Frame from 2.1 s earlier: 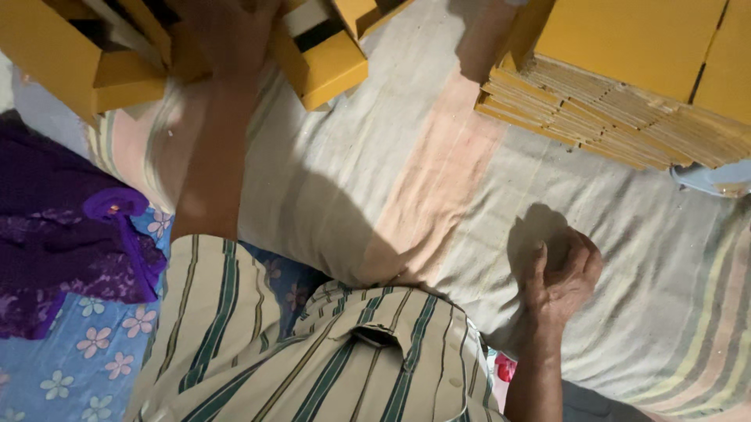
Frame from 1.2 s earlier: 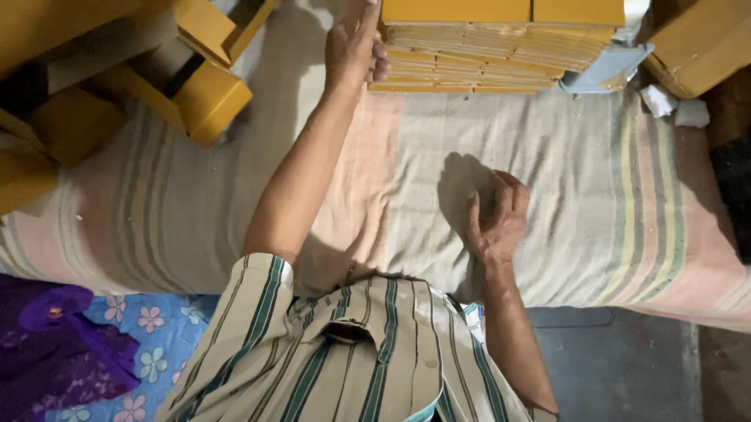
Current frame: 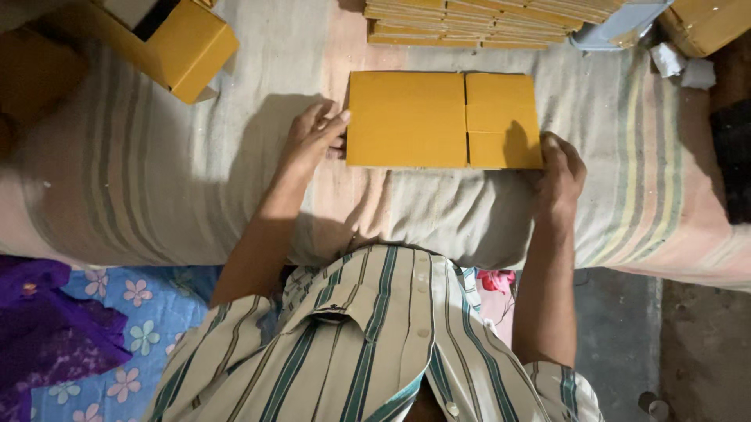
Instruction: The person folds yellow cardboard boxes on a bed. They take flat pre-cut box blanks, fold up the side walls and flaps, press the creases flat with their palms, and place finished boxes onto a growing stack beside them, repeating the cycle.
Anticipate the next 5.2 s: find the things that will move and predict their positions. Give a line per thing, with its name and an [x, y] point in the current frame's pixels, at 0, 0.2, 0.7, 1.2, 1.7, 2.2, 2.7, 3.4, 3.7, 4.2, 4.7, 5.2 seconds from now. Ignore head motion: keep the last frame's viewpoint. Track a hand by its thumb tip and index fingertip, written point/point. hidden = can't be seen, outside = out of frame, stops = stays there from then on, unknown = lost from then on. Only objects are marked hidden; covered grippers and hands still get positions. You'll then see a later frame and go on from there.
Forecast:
yellow cardboard box: [444, 120] [450, 110] [468, 130] [485, 139] [482, 129] [479, 108] [472, 113] [467, 125] [469, 125] [471, 125] [471, 127] [464, 126]
left hand: [341, 117]/[337, 108] [364, 108]/[360, 87] [362, 122]/[374, 102] [351, 148]/[399, 112] [394, 92]/[416, 51] [395, 84]/[405, 42] [400, 84]/[411, 44] [401, 112]/[425, 81] [386, 110]/[420, 63] [418, 93]/[423, 58] [424, 93]/[420, 54] [441, 104]/[425, 52]
right hand: [555, 141]/[543, 134] [544, 141]/[544, 132] [582, 165]/[567, 129] [554, 166]/[548, 141] [583, 190]/[571, 152] [602, 135]/[564, 96] [525, 125]/[546, 78] [599, 147]/[544, 103] [535, 147]/[531, 106] [585, 121]/[549, 85] [420, 109]/[442, 60] [494, 95]/[528, 56]

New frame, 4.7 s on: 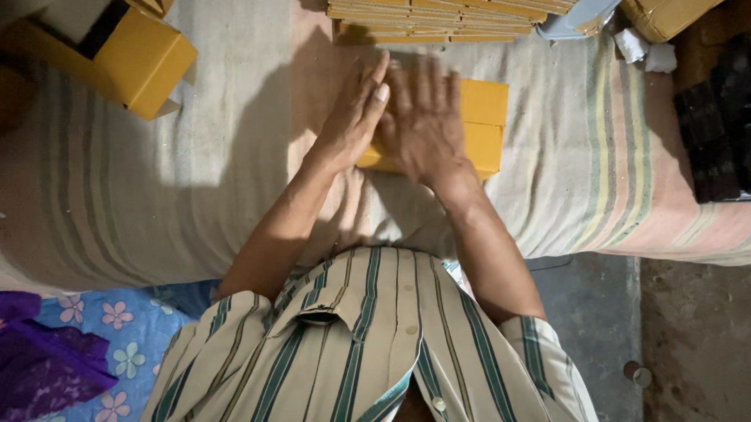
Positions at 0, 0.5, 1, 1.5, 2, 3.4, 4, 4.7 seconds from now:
left hand: [386, 92]/[379, 53] [403, 102]/[383, 51] [389, 78]/[378, 71] [464, 98]/[454, 87] [469, 92]/[459, 69] [417, 80]/[416, 67] [403, 84]/[399, 72] [382, 170]/[387, 100]
right hand: [382, 109]/[400, 59] [453, 92]/[484, 51] [475, 101]/[502, 65] [483, 103]/[505, 73] [477, 103]/[496, 76] [452, 90]/[458, 85] [455, 86]/[464, 81] [427, 181]/[488, 102]

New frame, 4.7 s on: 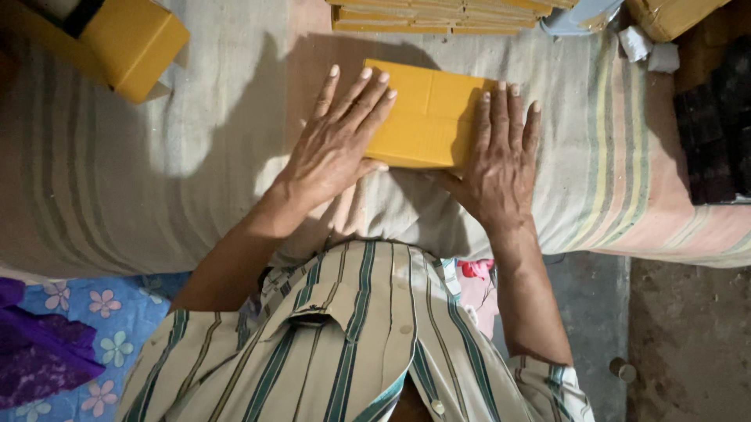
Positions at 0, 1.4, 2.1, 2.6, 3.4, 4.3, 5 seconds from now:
yellow cardboard box: [428, 115] [429, 115] [429, 116] [451, 86] [428, 113] [423, 118] [424, 120]
left hand: [380, 165]/[388, 93] [401, 141]/[426, 99] [386, 88]/[350, 81] [383, 134]/[370, 67] [382, 128]/[382, 107] [402, 132]/[383, 77] [349, 126]/[361, 65]
right hand: [427, 177]/[491, 98] [421, 151]/[446, 98] [484, 97]/[514, 85] [466, 147]/[508, 91] [471, 140]/[470, 123] [475, 117]/[478, 95] [351, 111]/[367, 59]

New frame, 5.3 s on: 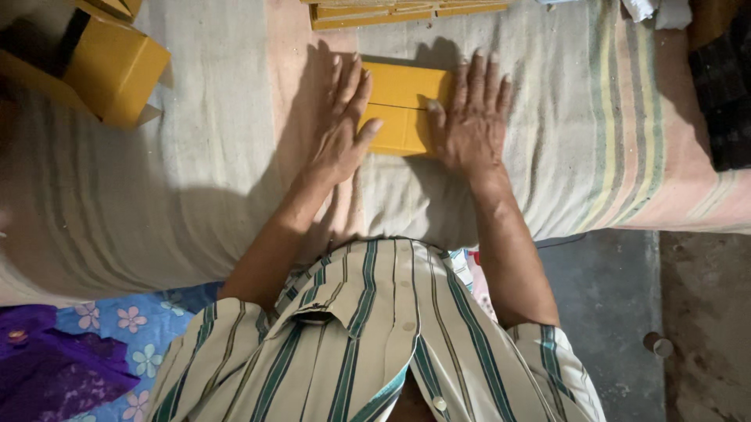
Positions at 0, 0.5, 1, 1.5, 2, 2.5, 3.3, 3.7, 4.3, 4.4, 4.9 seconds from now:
left hand: [378, 121]/[368, 72] [423, 70]/[403, 64] [401, 69]/[390, 76] [404, 68]/[400, 57] [382, 65]/[373, 76] [367, 61]/[369, 62] [367, 53]/[369, 47] [363, 63]/[362, 72] [417, 180]/[404, 86] [399, 177]/[396, 90] [372, 128]/[394, 88]
right hand: [430, 97]/[465, 57] [450, 75]/[472, 51] [419, 72]/[425, 70] [430, 87]/[455, 58] [472, 80]/[483, 69] [439, 71]/[450, 60] [411, 76]/[426, 62] [423, 75]/[431, 76] [396, 150]/[415, 77] [394, 160]/[418, 79] [395, 152]/[421, 77]

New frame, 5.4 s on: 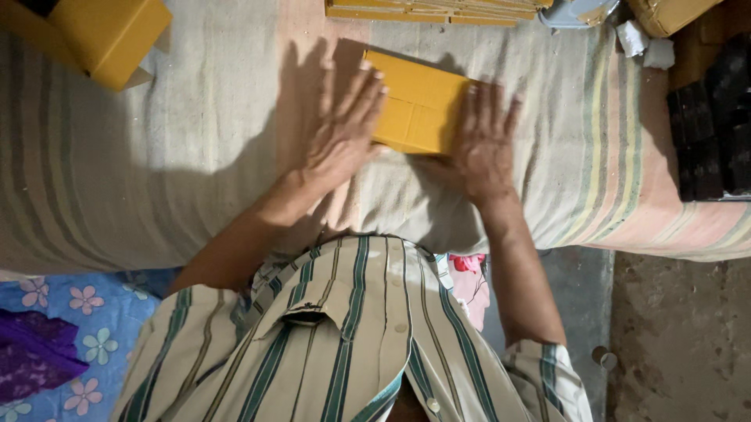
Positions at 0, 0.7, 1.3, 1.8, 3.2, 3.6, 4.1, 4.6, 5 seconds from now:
left hand: [388, 149]/[380, 81] [398, 127]/[413, 89] [412, 95]/[414, 58] [411, 33]/[399, 37] [380, 156]/[365, 94] [385, 152]/[387, 78] [376, 111]/[408, 77] [387, 77]/[350, 44] [384, 95]/[366, 62]
right hand: [416, 161]/[467, 90] [416, 129]/[439, 70] [418, 105]/[441, 60] [449, 68]/[456, 66] [414, 145]/[458, 93] [393, 140]/[427, 82] [392, 140]/[427, 81] [450, 91]/[493, 74] [445, 108]/[470, 106]

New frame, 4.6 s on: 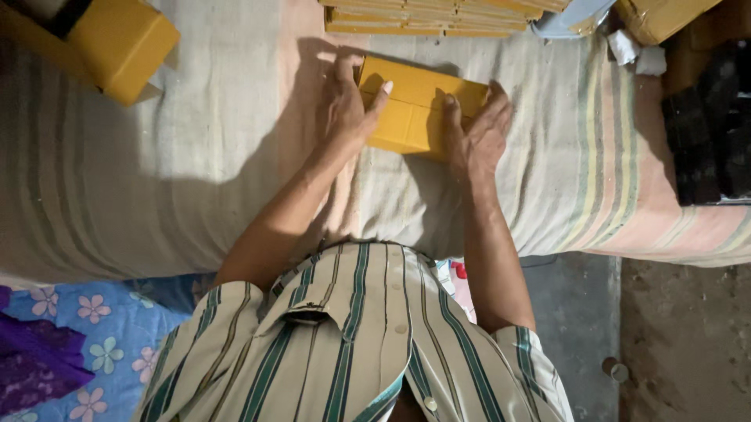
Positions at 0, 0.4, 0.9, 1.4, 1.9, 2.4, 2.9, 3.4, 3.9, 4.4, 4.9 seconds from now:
yellow cardboard box: [422, 109] [416, 120] [425, 113] [415, 118] stops
left hand: [389, 88]/[354, 58] [387, 106]/[369, 75] [373, 111]/[363, 70] [374, 173]/[362, 106] [348, 167]/[331, 95] [427, 107]/[411, 62] [393, 72]/[392, 76] [396, 67]/[383, 72] [392, 78]/[384, 76] [394, 73]/[384, 82] [407, 74]/[398, 58]
right hand: [451, 101]/[493, 84] [446, 117]/[471, 115] [467, 138]/[487, 97] [470, 145]/[474, 115] [335, 104]/[351, 58] [448, 104]/[484, 77] [402, 85]/[406, 76] [406, 78]/[417, 82] [436, 81]/[440, 78] [441, 83]/[451, 85] [440, 81]/[454, 78]

